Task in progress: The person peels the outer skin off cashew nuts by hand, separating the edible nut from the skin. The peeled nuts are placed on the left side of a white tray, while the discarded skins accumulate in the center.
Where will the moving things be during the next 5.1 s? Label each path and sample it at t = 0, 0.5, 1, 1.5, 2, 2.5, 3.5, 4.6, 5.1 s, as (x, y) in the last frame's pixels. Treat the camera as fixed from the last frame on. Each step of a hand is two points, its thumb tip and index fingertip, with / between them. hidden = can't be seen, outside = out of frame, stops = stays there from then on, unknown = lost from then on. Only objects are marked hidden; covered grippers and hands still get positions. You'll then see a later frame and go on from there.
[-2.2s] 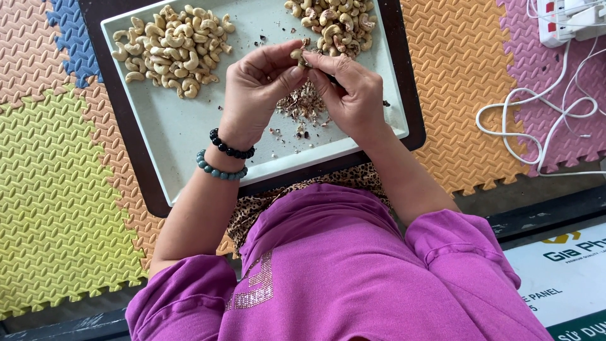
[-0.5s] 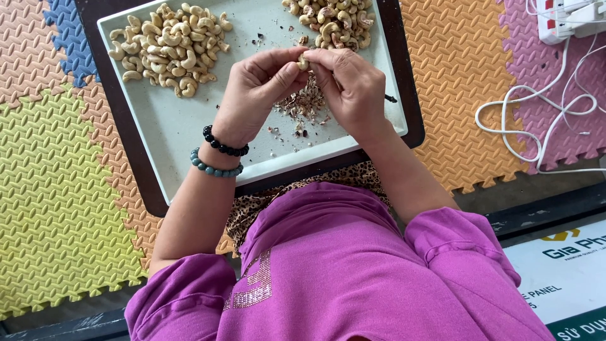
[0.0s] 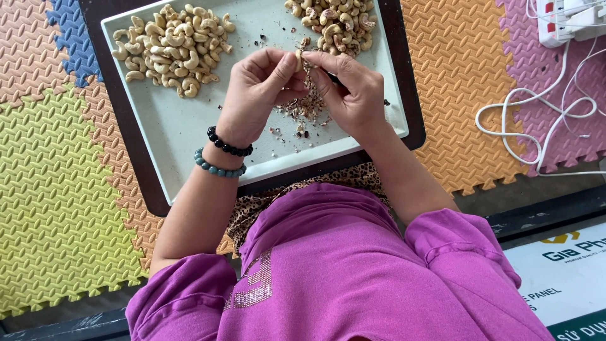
left hand: (293, 60)/(298, 67) (295, 59)/(307, 47) (295, 61)/(307, 49) (294, 60)/(301, 44) (300, 63)/(306, 46) (298, 62)/(306, 44) (304, 68)/(308, 52) (296, 64)/(299, 48) (296, 65)/(310, 46)

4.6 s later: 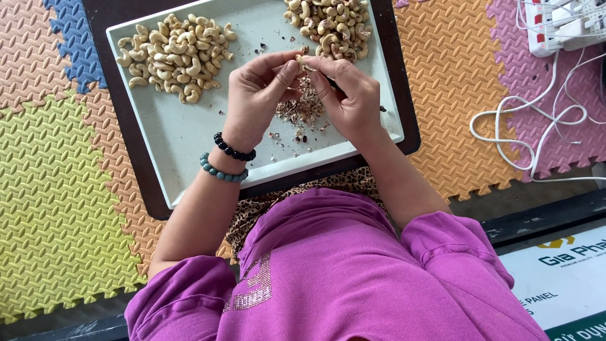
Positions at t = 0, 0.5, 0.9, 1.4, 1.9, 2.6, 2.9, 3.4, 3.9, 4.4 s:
left hand: (295, 70)/(298, 55) (295, 71)/(308, 54) (297, 73)/(308, 50) (301, 75)/(302, 48) (302, 73)/(304, 53) (303, 78)/(306, 66) (300, 75)/(303, 57) (303, 81)/(306, 64) (290, 73)/(290, 47) (303, 83)/(299, 56)
right hand: (310, 75)/(307, 60) (316, 71)/(313, 55) (323, 66)/(318, 55) (314, 75)/(313, 55) (311, 76)/(310, 60) (311, 76)/(309, 65) (310, 78)/(310, 59) (314, 74)/(313, 61) (321, 69)/(317, 53) (307, 82)/(305, 63)

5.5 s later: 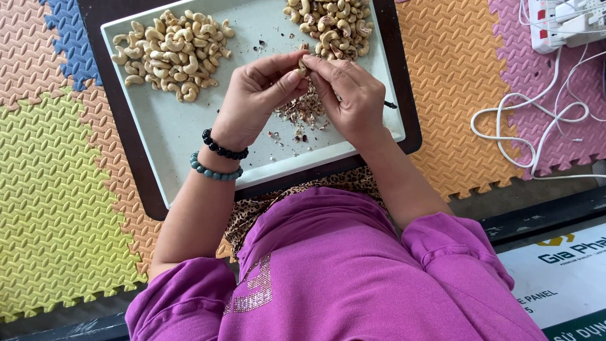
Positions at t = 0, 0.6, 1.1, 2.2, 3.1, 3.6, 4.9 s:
small black-handled peeling knife: (341, 87) (341, 88) (342, 85) (342, 85) (337, 84) (342, 88) (367, 81)
left hand: (298, 79)/(303, 55) (301, 83)/(308, 57) (304, 83)/(302, 55) (297, 75)/(302, 52) (299, 70)/(294, 68) (302, 78)/(296, 72) (312, 62)/(301, 63)
right hand: (312, 73)/(308, 59) (312, 76)/(310, 62) (315, 77)/(315, 62) (315, 69)/(311, 56) (310, 72)/(309, 57) (314, 71)/(310, 58) (345, 67)/(344, 55)

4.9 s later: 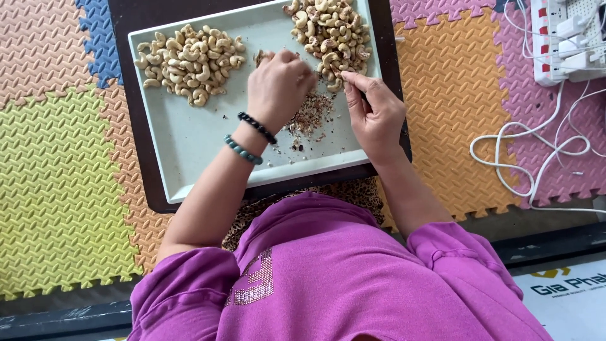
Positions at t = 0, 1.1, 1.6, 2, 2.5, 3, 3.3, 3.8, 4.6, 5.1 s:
small black-handled peeling knife: (365, 99) (355, 96) (350, 100) (348, 99) (346, 101) (344, 100) (350, 100) (345, 102) (337, 122) (347, 120)
cashew nut: hidden (318, 81) (312, 77) (314, 73) (312, 78) (313, 79) (314, 79) (308, 79) (307, 107) (310, 103)
left hand: (318, 78)/(308, 78) (316, 90)/(314, 79) (310, 86)/(313, 65) (308, 83)/(312, 63) (313, 88)/(314, 64) (313, 92)/(313, 68) (312, 90)/(317, 68) (308, 91)/(311, 70) (308, 120)/(308, 96) (311, 110)/(313, 102)
right hand: (345, 84)/(345, 73) (329, 84)/(327, 66) (320, 85)/(320, 72) (319, 85)/(317, 72) (322, 87)/(320, 74) (319, 88)/(320, 77) (319, 86)/(320, 74) (318, 88)/(314, 79) (313, 117)/(313, 97) (317, 109)/(314, 93)

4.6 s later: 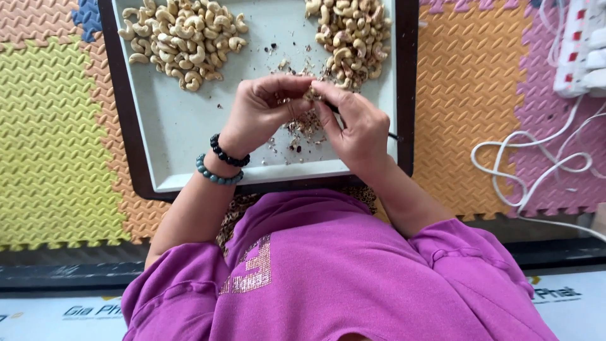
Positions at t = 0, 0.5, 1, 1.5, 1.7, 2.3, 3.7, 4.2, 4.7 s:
small black-handled peeling knife: (340, 113) (350, 110) (349, 109) (350, 108) (350, 109) (349, 106) (356, 101) stops
cashew nut: (310, 94) (313, 89) (316, 85) (316, 83) (318, 84) (314, 82) (318, 80) (319, 82) (315, 72)
left hand: (310, 108)/(312, 83) (314, 96)/(316, 88) (313, 88)/(316, 75) (313, 84)/(317, 74) (314, 83)/(319, 75) (310, 81)/(315, 70) (317, 93)/(323, 69) (323, 98)/(324, 67) (316, 86)/(320, 75)
right hand: (315, 105)/(318, 85) (320, 96)/(318, 79) (326, 97)/(322, 84) (324, 94)/(321, 85) (325, 96)/(321, 85) (324, 90)/(321, 79) (330, 85)/(328, 70) (327, 89)/(325, 76) (333, 83)/(330, 70)

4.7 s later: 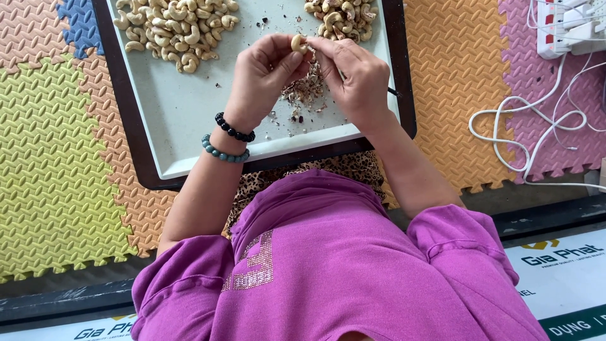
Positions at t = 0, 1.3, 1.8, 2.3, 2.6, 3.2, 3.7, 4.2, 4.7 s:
small black-handled peeling knife: (342, 68) (342, 74) (336, 73) (338, 68) (338, 66) (340, 71) (341, 72) (341, 70) (365, 57)
cashew nut: (298, 44) (299, 44) (295, 42) (297, 40) (297, 43) (295, 50) (303, 59) (304, 59) hidden
left hand: (301, 59)/(303, 47) (301, 57)/(302, 40) (297, 52)/(297, 36) (299, 51)/(298, 25) (303, 57)/(299, 25) (303, 61)/(299, 34) (309, 68)/(308, 45) (309, 72)/(308, 40) (232, 20)/outside
right hand: (317, 52)/(312, 38) (308, 60)/(308, 43) (310, 55)/(306, 37) (315, 52)/(311, 35) (316, 52)/(313, 35) (310, 60)/(303, 45) (312, 58)/(306, 46) (314, 58)/(310, 46) (346, 37)/(343, 23)

